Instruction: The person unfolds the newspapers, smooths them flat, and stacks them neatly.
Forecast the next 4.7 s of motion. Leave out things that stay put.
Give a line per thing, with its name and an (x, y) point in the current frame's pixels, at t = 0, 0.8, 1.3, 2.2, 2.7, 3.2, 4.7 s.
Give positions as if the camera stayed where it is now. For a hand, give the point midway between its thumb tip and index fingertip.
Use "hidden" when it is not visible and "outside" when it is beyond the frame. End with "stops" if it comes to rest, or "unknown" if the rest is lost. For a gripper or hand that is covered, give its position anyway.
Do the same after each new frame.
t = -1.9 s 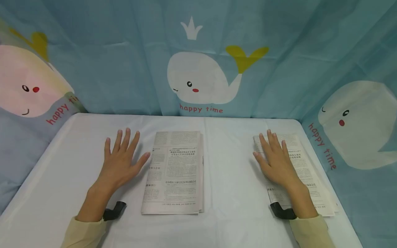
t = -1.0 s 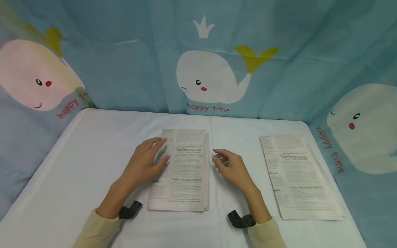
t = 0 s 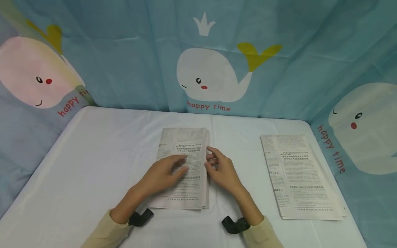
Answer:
newspaper: (186, 165) (185, 158) (188, 163) (172, 175) (178, 187) (180, 184) (182, 186)
left hand: (183, 164) (191, 167) (185, 171) (126, 175) (117, 189) (119, 182) (122, 184)
right hand: (202, 157) (191, 161) (193, 164) (216, 170) (229, 185) (231, 187) (240, 188)

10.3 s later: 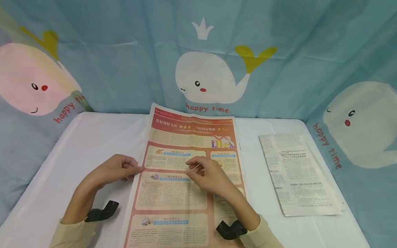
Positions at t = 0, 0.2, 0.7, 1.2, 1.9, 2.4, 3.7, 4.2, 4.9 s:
newspaper: (185, 174) (188, 159) (196, 173) (199, 175) (200, 175) (185, 175) (186, 176) (188, 176) (184, 179)
left hand: (136, 174) (137, 174) (144, 173) (154, 176) (154, 175) (150, 175) (131, 182) (113, 183) (73, 182)
right hand: (181, 170) (165, 176) (152, 175) (152, 175) (160, 176) (164, 174) (223, 164) (239, 157) (268, 152)

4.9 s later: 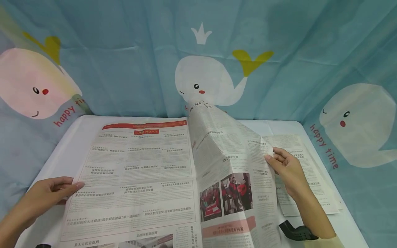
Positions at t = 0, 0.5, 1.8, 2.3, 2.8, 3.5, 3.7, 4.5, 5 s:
newspaper: (183, 180) (173, 179) (168, 182) stops
left hand: (72, 185) (45, 185) (46, 189) unknown
right hand: (266, 152) (283, 156) (270, 173) (270, 174) (270, 174) (281, 173) (283, 172) (281, 169) (285, 170)

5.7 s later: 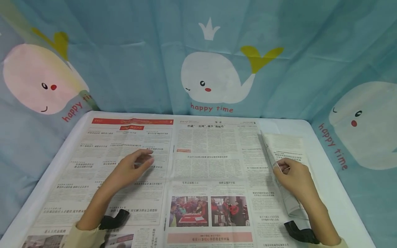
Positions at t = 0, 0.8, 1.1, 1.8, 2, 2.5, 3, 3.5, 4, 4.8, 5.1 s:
newspaper: (293, 172) (265, 172) (254, 171) (232, 172) (227, 172) (223, 175) (223, 177) (223, 177) (220, 176) (214, 171) (213, 173)
left hand: (148, 157) (168, 156) (175, 155) (187, 161) (191, 164) (195, 167) (194, 169) (194, 169) (191, 167) (185, 163) (184, 160)
right hand: (274, 169) (245, 167) (236, 166) (212, 169) (207, 172) (199, 178) (195, 180) (201, 178) (223, 161) (235, 155) (234, 157)

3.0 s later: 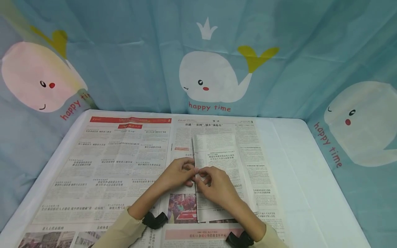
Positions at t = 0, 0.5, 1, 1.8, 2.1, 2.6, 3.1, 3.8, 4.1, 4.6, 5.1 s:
newspaper: (221, 174) (220, 174) (217, 173) (212, 169) (211, 171) (209, 174) (205, 177) stops
left hand: (192, 166) (192, 167) (189, 165) (183, 161) (183, 158) (195, 163) (210, 167) (209, 166) (208, 167) (206, 168) (198, 171)
right hand: (193, 178) (198, 175) (220, 159) (232, 153) (231, 155) (226, 157) (217, 158) (210, 161) (209, 161) (210, 162) (214, 161)

